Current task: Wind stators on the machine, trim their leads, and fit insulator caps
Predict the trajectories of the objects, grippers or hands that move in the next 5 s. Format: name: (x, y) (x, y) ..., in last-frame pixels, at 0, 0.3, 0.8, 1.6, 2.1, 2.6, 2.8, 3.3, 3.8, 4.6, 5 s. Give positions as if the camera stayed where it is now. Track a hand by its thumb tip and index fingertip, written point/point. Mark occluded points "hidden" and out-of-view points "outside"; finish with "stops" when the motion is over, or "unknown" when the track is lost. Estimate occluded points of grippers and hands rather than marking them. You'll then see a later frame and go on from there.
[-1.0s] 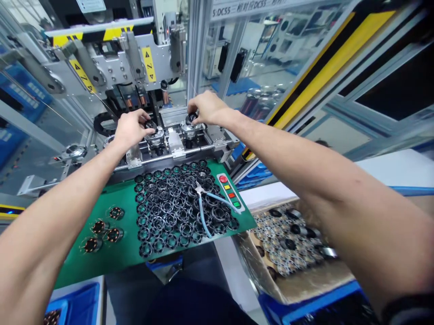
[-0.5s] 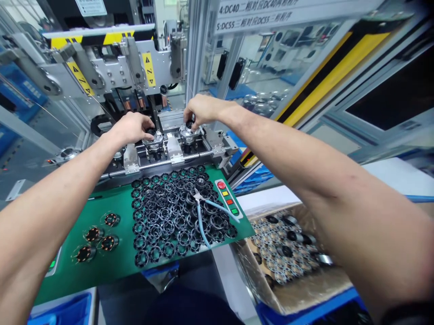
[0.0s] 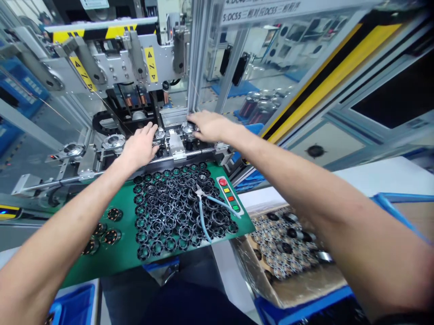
unwound stator with black insulator: hidden hidden hidden (114, 259) (111, 262) (102, 261) (112, 263) (93, 268) (47, 144) (79, 147) (82, 156)
unwound stator with black insulator: hidden hidden hidden (252, 229) (254, 230) (261, 230) (254, 229) (260, 224) (118, 140) stops
left hand: (157, 145)/(157, 125) (157, 148)/(153, 127) (156, 233)/(157, 224) (120, 261)/(114, 247) (122, 262)/(113, 249) (108, 269)/(100, 255) (117, 265)/(111, 250) (99, 268)/(93, 253) (51, 146)/(47, 139) (75, 155)/(79, 144) (84, 166)/(75, 146)
right hand: (194, 133)/(186, 120) (195, 145)/(185, 123) (169, 228)/(171, 225) (245, 234)/(251, 222) (241, 233)/(249, 222) (251, 235)/(260, 219) (245, 233)/(256, 220) (245, 227)/(259, 214) (120, 150)/(113, 136) (120, 147)/(114, 139) (119, 145)/(113, 139)

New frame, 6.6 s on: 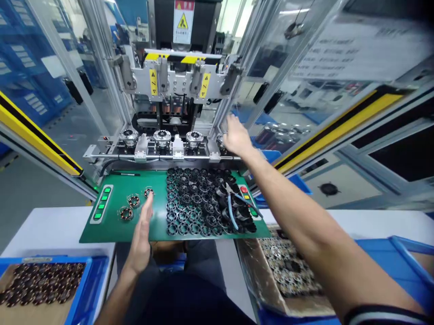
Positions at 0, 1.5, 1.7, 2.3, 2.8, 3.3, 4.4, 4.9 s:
copper-wound stator: (126, 213) (126, 241) (160, 270) (196, 294) (205, 271) (194, 283) (190, 293) (183, 287)
left hand: (144, 216)/(150, 193) (139, 243)/(117, 232) (165, 272)/(156, 262) (180, 294)/(187, 297) (180, 286)/(184, 291) (185, 280)/(185, 287) (198, 306)/(188, 268) (195, 286)/(185, 277)
right hand: (208, 138)/(209, 125) (258, 222)/(253, 215) (259, 252)/(258, 239) (195, 292)/(188, 278) (206, 272)/(201, 262) (193, 286)/(191, 266) (190, 295)/(187, 263) (208, 272)/(209, 275)

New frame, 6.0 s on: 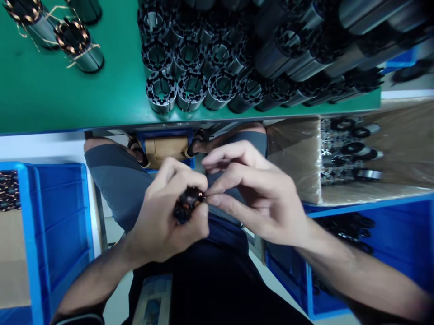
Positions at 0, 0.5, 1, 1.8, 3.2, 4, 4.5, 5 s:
copper-wound stator: (189, 203) (210, 215) (197, 213) (215, 214) (3, 76) stops
copper-wound stator: (79, 45) (79, 45) (79, 45) (79, 45) (78, 63) (197, 198) (220, 182) (212, 199)
left hand: (205, 197)/(205, 195) (204, 208)/(211, 200) (201, 219)/(218, 206) (211, 221)/(231, 219) (64, 133)/outside (166, 205)/(172, 216) (177, 186)/(175, 182) (181, 186)/(182, 187)
right hand: (201, 202)/(207, 203) (213, 209)/(228, 215) (246, 233)/(235, 216) (228, 243)/(241, 234) (63, 69)/(73, 81) (189, 225)/(183, 186) (212, 206)/(219, 167) (211, 209)/(201, 186)

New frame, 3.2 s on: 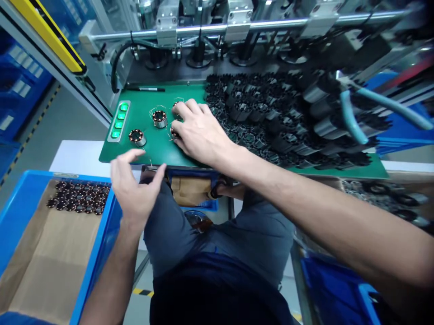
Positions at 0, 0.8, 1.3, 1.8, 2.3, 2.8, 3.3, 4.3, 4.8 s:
copper-wound stator: (176, 132) (246, 216) (265, 206) (258, 218) (253, 217) (241, 224) (232, 214) (235, 224) (239, 238)
left hand: (165, 164)/(144, 151) (218, 220)/(230, 223) (222, 211)/(221, 207) (227, 210)/(227, 212) (220, 209)/(212, 213) (241, 236)/(251, 207) (244, 216)/(235, 203) (249, 218)/(246, 227) (248, 244)/(253, 235)
right hand: (175, 136)/(174, 140) (245, 227)/(234, 206) (260, 218)/(262, 196) (257, 223)/(248, 208) (252, 223)/(246, 198) (237, 225)/(244, 217) (240, 226)/(246, 217) (247, 229)/(252, 231) (262, 255)/(267, 252)

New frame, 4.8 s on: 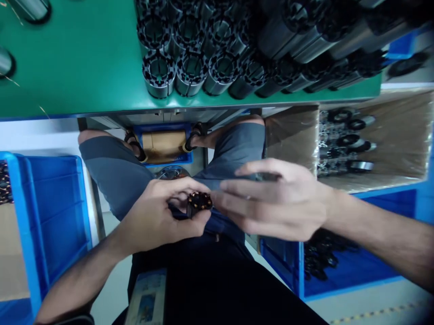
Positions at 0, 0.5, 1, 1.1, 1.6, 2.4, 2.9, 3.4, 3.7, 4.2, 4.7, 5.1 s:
copper-wound stator: (197, 203) (194, 201) (196, 198) (193, 198) (191, 197) (82, 60) stops
copper-wound stator: (31, 8) (31, 8) (31, 8) (31, 8) (31, 8) outside hidden (214, 166) (222, 192) (248, 159) (210, 170) (207, 191)
left hand: (206, 208)/(212, 197) (199, 203)/(210, 192) (201, 200)/(215, 195) (199, 201)/(206, 186) (200, 200)/(202, 189) (36, 25)/(6, 6) unknown
right hand: (220, 220)/(225, 220) (208, 210)/(241, 216) (206, 215)/(232, 213) (216, 209)/(254, 209) (220, 200)/(235, 210) (210, 212)/(195, 212) (220, 191)/(207, 166) (222, 165)/(191, 145) (225, 188)/(187, 178) (264, 155)/(226, 138) (207, 186)/(202, 148) (206, 200)/(196, 151)

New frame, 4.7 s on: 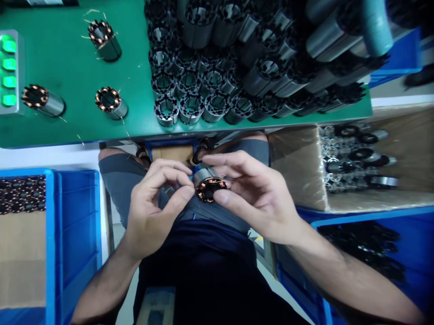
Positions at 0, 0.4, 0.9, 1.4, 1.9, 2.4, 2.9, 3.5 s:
copper-wound stator: (209, 185) (206, 202) (209, 197) (202, 199) (181, 194) (188, 194) (187, 195) (185, 204)
left hand: (193, 184)/(194, 190) (197, 189)/(199, 188) (196, 220)/(181, 174) (206, 215)/(206, 179) (201, 198)/(185, 177) (204, 202)/(194, 181) (212, 196)/(195, 184) (205, 204)/(204, 199)
right hand: (205, 199)/(201, 167) (205, 211)/(196, 169) (212, 196)/(193, 153) (200, 204)/(186, 168) (214, 199)/(217, 176) (205, 206)/(209, 207) (190, 201)/(187, 179) (201, 211)/(206, 210)

